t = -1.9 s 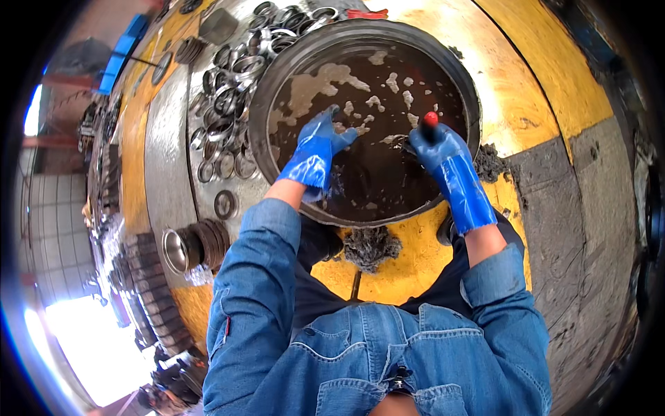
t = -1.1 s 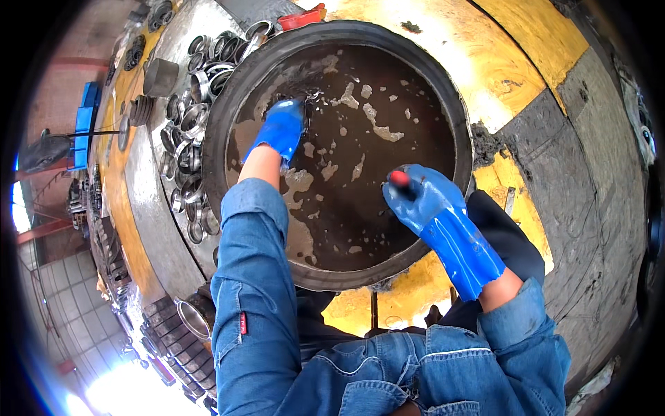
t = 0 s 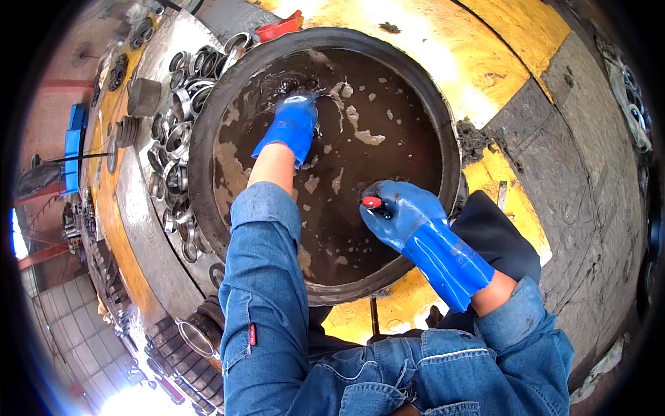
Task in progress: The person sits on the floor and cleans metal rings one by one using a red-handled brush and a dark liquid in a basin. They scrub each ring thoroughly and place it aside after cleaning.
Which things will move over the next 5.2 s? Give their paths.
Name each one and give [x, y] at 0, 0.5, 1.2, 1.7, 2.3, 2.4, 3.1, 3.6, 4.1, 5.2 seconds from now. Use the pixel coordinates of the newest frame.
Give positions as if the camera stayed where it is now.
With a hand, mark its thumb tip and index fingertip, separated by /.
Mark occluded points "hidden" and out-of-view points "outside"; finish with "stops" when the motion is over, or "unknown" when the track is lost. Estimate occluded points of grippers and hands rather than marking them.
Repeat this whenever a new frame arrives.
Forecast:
red-tipped black-handled brush: [377, 207] [371, 204] [377, 185] [390, 147] [362, 178] [366, 175] [371, 171] [367, 169] [384, 137] [366, 209]
metal bearing ring: hidden hidden [307, 139] [339, 164] [350, 182] [354, 180] [353, 177] [360, 181] [335, 183] [322, 219]
left hand: [307, 100]/[310, 95] [315, 113]/[309, 104] [295, 126]/[295, 119] [312, 155]/[319, 150] [344, 178]/[350, 174] [352, 178]/[350, 169] [351, 183]/[347, 168] [352, 189]/[360, 166] [310, 202]/[309, 181] [327, 243]/[309, 222]
right hand: [368, 208]/[372, 199] [365, 206]/[369, 198] [374, 193]/[386, 189] [382, 161]/[388, 157] [365, 200]/[372, 190] [367, 197]/[376, 188] [378, 186]/[381, 181] [377, 187]/[378, 183] [381, 149]/[386, 143] [371, 223]/[376, 214]

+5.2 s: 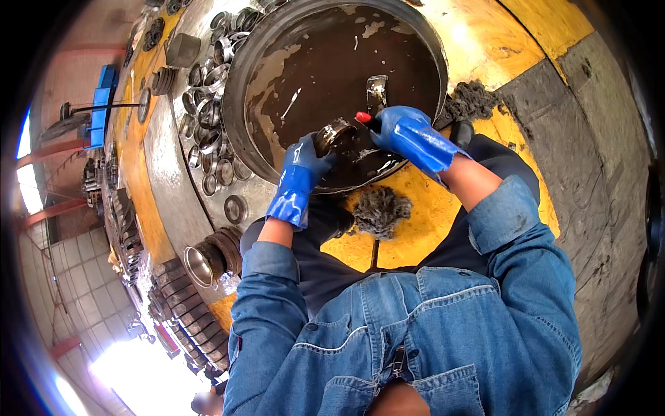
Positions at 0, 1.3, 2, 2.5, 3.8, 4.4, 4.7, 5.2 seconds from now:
red-tipped black-handled brush: [372, 123] [363, 104] [355, 101] [360, 94] [407, 68] [344, 99] [368, 94] [361, 101]
right hand: [375, 134]/[382, 131] [350, 113]/[364, 112] [338, 116]/[348, 115] [340, 103]/[356, 105] [391, 64]/[407, 78] [324, 104]/[338, 116] [350, 107]/[364, 110] [340, 111]/[348, 118]

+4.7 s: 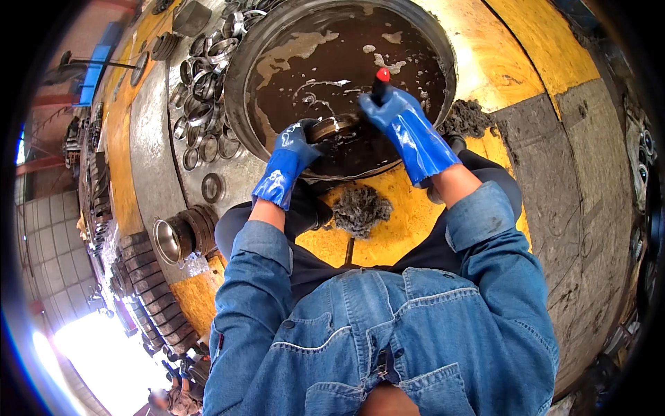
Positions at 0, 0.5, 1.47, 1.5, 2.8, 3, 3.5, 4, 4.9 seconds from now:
red-tipped black-handled brush: [378, 92] [369, 97] [383, 93] [385, 92] [374, 94] [355, 88] [357, 95] [381, 100] [345, 88]
left hand: [326, 150]/[315, 122] [326, 146]/[318, 120] [331, 144]/[316, 128] [331, 143]/[317, 128] [333, 133]/[325, 119] [328, 146]/[313, 134] stops
right hand: [359, 100]/[370, 106] [348, 102]/[354, 110] [365, 94]/[375, 100] [364, 93]/[373, 99] [367, 97]/[377, 98] [339, 95]/[347, 98] [344, 101]/[350, 105] [372, 100]/[384, 100] [329, 99]/[342, 98]

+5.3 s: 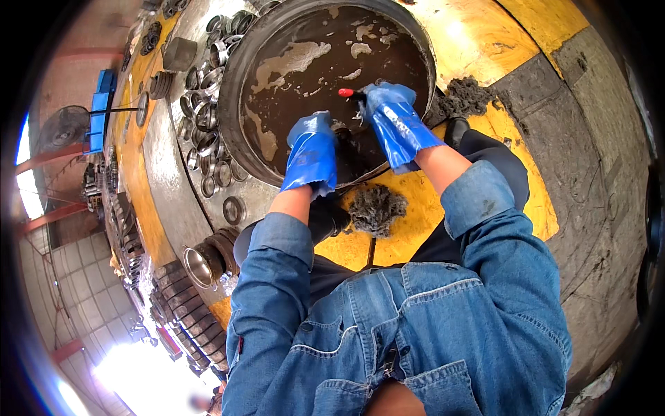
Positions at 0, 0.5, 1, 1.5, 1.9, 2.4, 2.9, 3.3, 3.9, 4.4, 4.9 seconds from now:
red-tipped black-handled brush: [356, 98] [341, 101] [352, 105] [338, 86] [344, 86] [355, 87] [344, 80] [354, 89] [359, 95] [312, 105] [315, 112]
metal bearing ring: [340, 137] [322, 139] [323, 137] [324, 136] [328, 133] [327, 133] [321, 139] [325, 138] [337, 131] [315, 146] [313, 149]
left hand: [333, 138]/[322, 121] [327, 155]/[313, 143] [330, 153]/[317, 142] [329, 153]/[312, 135] [333, 152]/[316, 132] [331, 151]/[316, 129] [329, 154]/[315, 138] [325, 158]/[314, 138] [335, 143]/[326, 123] [321, 158]/[309, 142] [320, 160]/[307, 142]
right hand: [359, 105]/[368, 100] [325, 115]/[338, 109] [332, 117]/[345, 117] [327, 99]/[339, 93] [326, 97]/[341, 95] [339, 99]/[354, 99] [326, 95]/[342, 98] [336, 99]/[351, 100] [353, 104]/[364, 100] [300, 112]/[317, 114] [306, 123]/[321, 121]

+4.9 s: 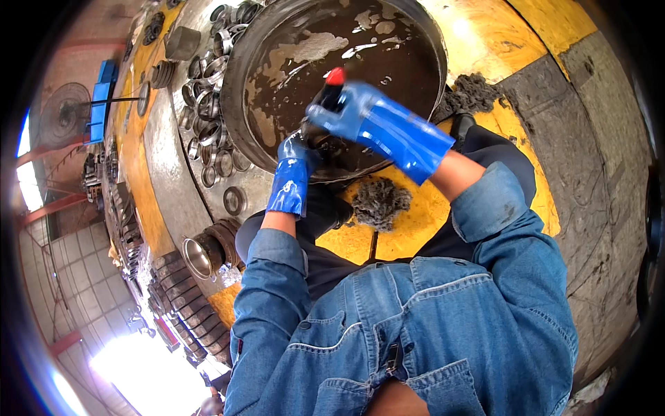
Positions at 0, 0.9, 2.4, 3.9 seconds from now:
red-tipped black-handled brush: [325, 100] [346, 74] [336, 91] [348, 91]
right hand: [315, 111]/[330, 110] [330, 82]/[348, 91] [323, 92]/[338, 108] [333, 93]/[347, 101]

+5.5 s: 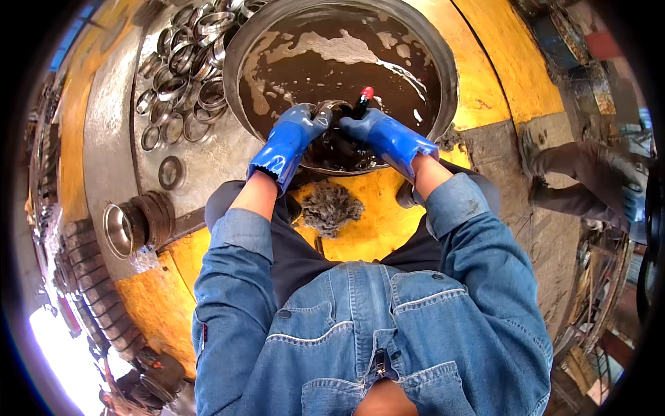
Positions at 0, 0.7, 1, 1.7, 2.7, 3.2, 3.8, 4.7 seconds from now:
red-tipped black-handled brush: [359, 110] [352, 145] [359, 139] [371, 112] [355, 119] stops
right hand: [339, 123]/[346, 125] [349, 138]/[347, 130] [352, 127]/[338, 116] [360, 99]/[359, 104] [337, 131]/[347, 126] [340, 118]/[342, 125] [349, 108]/[340, 114] [353, 120]/[342, 133]

